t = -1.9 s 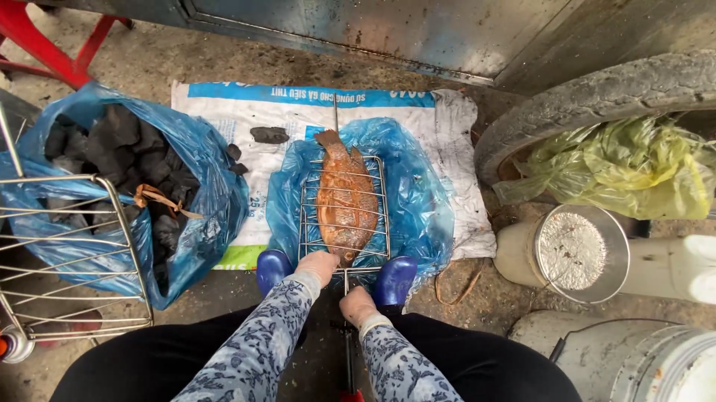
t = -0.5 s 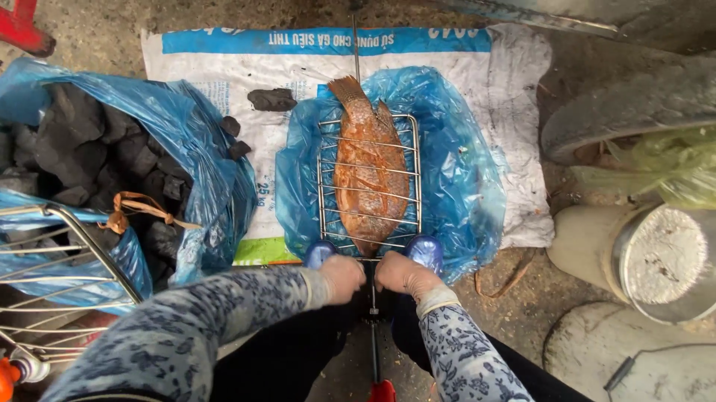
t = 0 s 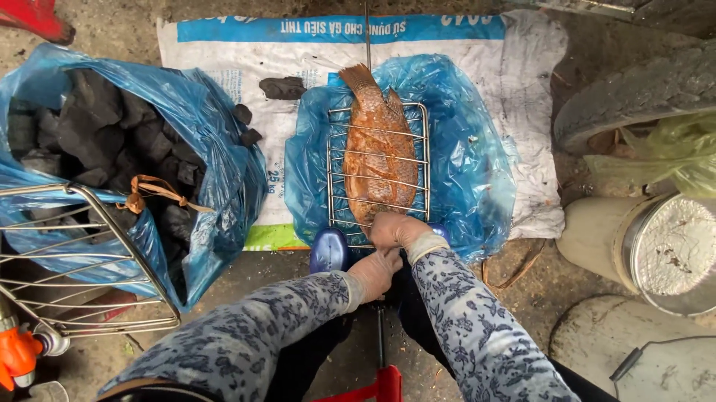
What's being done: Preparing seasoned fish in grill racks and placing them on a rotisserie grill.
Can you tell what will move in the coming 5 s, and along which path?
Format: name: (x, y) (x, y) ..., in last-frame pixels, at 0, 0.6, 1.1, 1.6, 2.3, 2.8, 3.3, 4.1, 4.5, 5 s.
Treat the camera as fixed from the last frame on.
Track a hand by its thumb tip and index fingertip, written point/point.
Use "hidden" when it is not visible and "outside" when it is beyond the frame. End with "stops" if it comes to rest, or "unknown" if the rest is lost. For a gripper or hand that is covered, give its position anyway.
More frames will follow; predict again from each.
left hand: (376, 291)/(378, 275) (381, 265)/(377, 250) (379, 259)/(375, 254) (397, 274)/(403, 282) (379, 273)/(381, 259) (385, 272)/(378, 267) (385, 265)/(379, 269) (399, 290)/(397, 295) (398, 281)/(388, 285) (379, 272)/(378, 275)
right hand: (380, 241)/(383, 240) (380, 264)/(379, 268) (400, 269)/(400, 267) (377, 244)/(375, 254) (395, 268)/(392, 262) (398, 268)/(392, 262) (391, 265)/(384, 272) (384, 264)/(382, 261) (397, 244)/(410, 253) (409, 273)/(412, 268)

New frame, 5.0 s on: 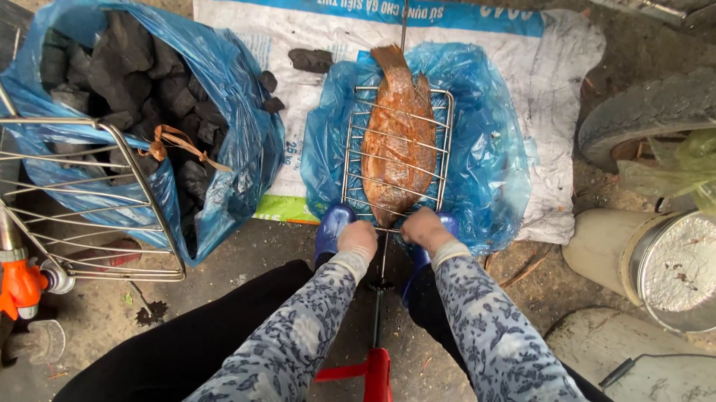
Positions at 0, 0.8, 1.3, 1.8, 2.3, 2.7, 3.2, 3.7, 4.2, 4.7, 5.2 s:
wire grill rack with seasoned fish: (399, 145) (399, 145) (399, 145) (399, 145) (399, 145) (399, 145) (399, 145) (399, 144) (406, 134) (426, 175) (394, 277)
left hand: (376, 237)/(374, 240) (385, 218)/(384, 206) (385, 231)/(384, 222) (400, 248)/(404, 242) (381, 225)/(379, 215) (375, 219)/(378, 218) (402, 253)/(400, 243) (388, 220)/(387, 221) (389, 213)/(386, 207) (395, 148)/(378, 154) (426, 182)/(417, 200)
right hand: (405, 242)/(409, 238) (398, 238)/(402, 243) (404, 222)/(406, 228) (376, 222)/(380, 221) (404, 238)/(415, 233) (400, 239)/(410, 247) (381, 205)/(388, 217) (447, 201)/(438, 213) (433, 184)/(432, 192) (428, 166)/(427, 169) (426, 312)/(419, 294)

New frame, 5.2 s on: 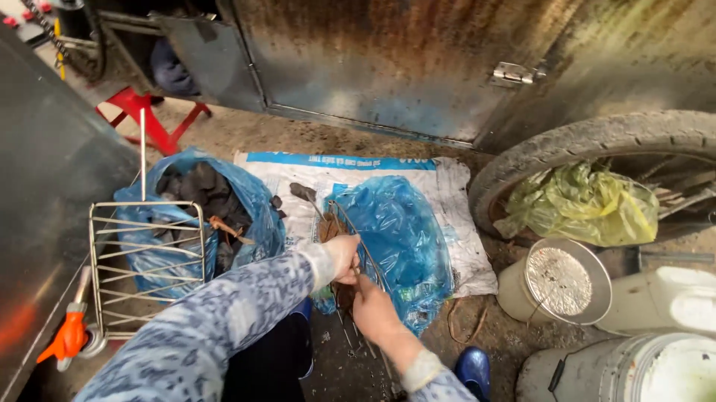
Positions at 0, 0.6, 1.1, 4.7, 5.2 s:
wire grill rack with seasoned fish: (339, 259) (333, 225) (345, 215) hidden outside
empty blue plastic bag: (394, 243) (373, 243) (382, 243) outside outside
left hand: (359, 235)/(357, 249) (343, 226)/(340, 238) (338, 222)/(335, 228) unknown
right hand: (363, 284)/(360, 282) (364, 214)/(358, 202) (421, 227)/(420, 227) unknown

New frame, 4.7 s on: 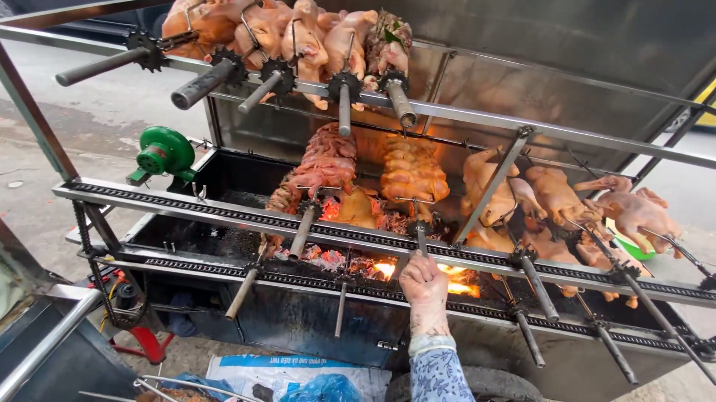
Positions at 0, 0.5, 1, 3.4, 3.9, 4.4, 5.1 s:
wire grill rack with seasoned fish: hidden outside outside (231, 363) (227, 197) (243, 139) (248, 129)
right hand: (430, 252)/(426, 259) (429, 245)/(419, 249) (431, 276)/(392, 274) unknown

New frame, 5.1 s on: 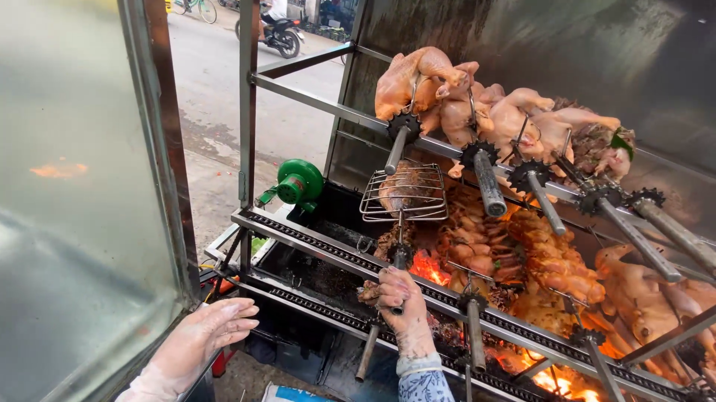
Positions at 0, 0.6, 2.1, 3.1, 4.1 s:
wire grill rack with seasoned fish: (404, 192) (403, 189) (394, 187) (391, 186) (409, 203)
left hand: (228, 304)/(249, 304) (214, 326)/(237, 323) (234, 342)/(252, 349) (231, 358)/(248, 364) (246, 368)/(258, 380)
right hand: (395, 267)/(403, 281) (362, 251)/(368, 259) (366, 240)/(344, 254) (349, 247)/(343, 264) (386, 316)/(363, 328)

